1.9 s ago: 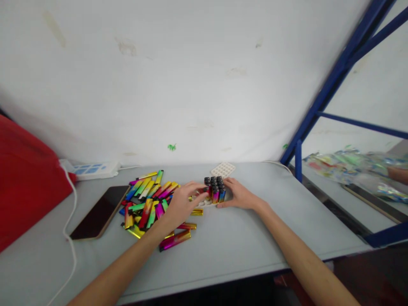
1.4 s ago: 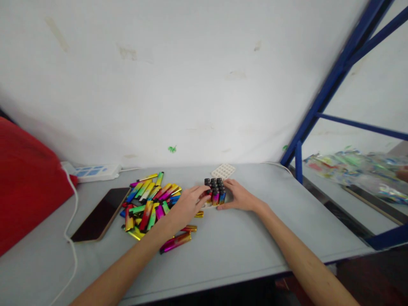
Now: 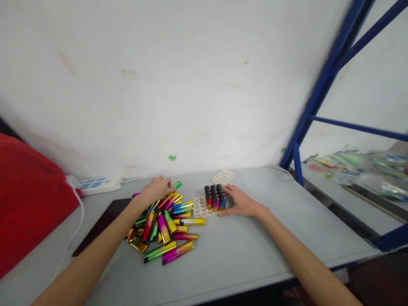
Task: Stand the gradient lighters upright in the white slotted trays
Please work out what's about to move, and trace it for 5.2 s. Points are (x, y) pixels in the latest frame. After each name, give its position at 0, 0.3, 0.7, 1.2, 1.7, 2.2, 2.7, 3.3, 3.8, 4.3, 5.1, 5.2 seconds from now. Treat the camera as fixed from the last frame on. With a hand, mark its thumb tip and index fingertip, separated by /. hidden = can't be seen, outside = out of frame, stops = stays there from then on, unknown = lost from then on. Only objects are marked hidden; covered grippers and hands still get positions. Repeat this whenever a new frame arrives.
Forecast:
green-gold gradient lighter: (175, 187) (176, 187) (180, 187) (180, 199) (183, 200) (201, 202) (210, 204) stops
red-gold gradient lighter: hidden hidden hidden hidden hidden hidden hidden hidden (166, 187) (181, 194) (182, 202) (182, 202)

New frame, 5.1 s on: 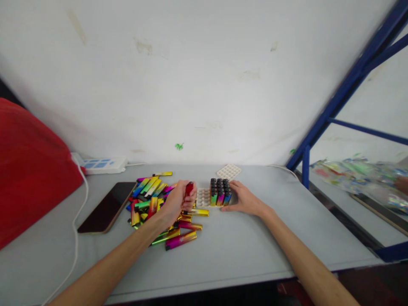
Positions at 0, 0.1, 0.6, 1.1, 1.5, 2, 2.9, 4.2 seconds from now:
red-gold gradient lighter: (189, 191) (189, 191) (195, 184) (208, 181) stops
magenta-gold gradient lighter: hidden hidden hidden hidden hidden (179, 189) (191, 174) (182, 187)
left hand: (193, 184)/(190, 195) (193, 186)/(190, 196) (198, 180)/(197, 183) (208, 180)/(209, 178) (205, 184)/(207, 178) (185, 190)/(185, 191) (188, 179)/(191, 172) (183, 176)/(184, 191)

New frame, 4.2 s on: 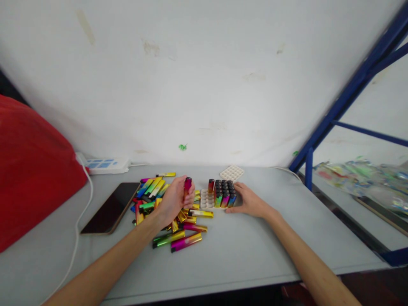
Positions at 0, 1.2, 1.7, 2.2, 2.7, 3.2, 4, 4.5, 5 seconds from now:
magenta-gold gradient lighter: (187, 188) (205, 187) (212, 190) stops
blue-gold gradient lighter: hidden hidden hidden hidden (188, 198) (185, 193) (195, 190) (190, 189) (190, 190)
left hand: (188, 177)/(190, 192) (208, 189)/(209, 186) (212, 190)/(214, 187) (210, 191)/(211, 182) (195, 205)/(192, 200) (190, 193)/(190, 194) (207, 186)/(207, 193) (193, 177)/(193, 194) (194, 181)/(191, 196)

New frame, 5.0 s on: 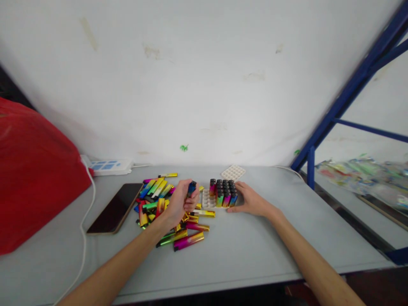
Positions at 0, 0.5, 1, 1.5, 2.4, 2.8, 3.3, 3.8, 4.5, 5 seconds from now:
blue-gold gradient lighter: (191, 190) (192, 187) (194, 188) (204, 187) (213, 190) stops
silver-gold gradient lighter: (204, 213) (204, 213) (204, 213) (204, 213) (204, 213) (204, 213) (204, 212) (198, 190) (193, 191) (194, 191)
left hand: (195, 181)/(193, 196) (201, 186)/(192, 197) (204, 186)/(198, 194) (210, 189)/(207, 188) (216, 196)/(216, 191) (211, 202)/(209, 198) (206, 212)/(204, 213) (206, 189)/(203, 190) (196, 182)/(195, 197) (197, 183)/(196, 195)

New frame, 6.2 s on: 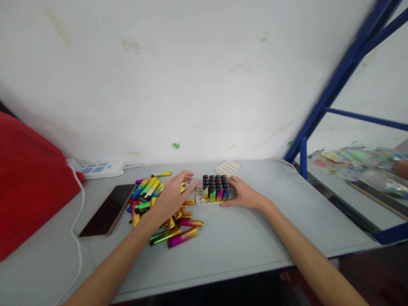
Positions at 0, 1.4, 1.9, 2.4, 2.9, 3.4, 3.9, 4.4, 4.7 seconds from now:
silver-gold gradient lighter: (161, 174) (186, 180) (186, 186) (183, 189) (195, 185) (205, 196) stops
blue-gold gradient lighter: (140, 189) (140, 189) (140, 189) (140, 189) (140, 189) (140, 189) (140, 189) (138, 183) (140, 174)
left hand: (195, 184)/(193, 178) (186, 174)/(182, 180) (196, 181)/(193, 186) (185, 183)/(182, 197) (199, 185)/(199, 191) (207, 198)/(211, 191) (182, 184)/(182, 182) (143, 186)/(144, 184) (152, 177)/(149, 171)

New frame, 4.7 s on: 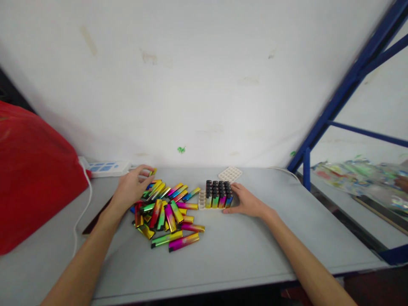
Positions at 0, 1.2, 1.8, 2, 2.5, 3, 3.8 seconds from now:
blue-gold gradient lighter: (147, 175) (183, 189) (188, 188) (186, 186) (197, 187) (202, 189) (203, 189)
left hand: (158, 178)/(155, 173) (194, 184)/(185, 197) (197, 186)/(192, 196) (195, 183)/(192, 186) (201, 187)/(203, 185) (204, 191)/(208, 187) (184, 191)/(181, 193)

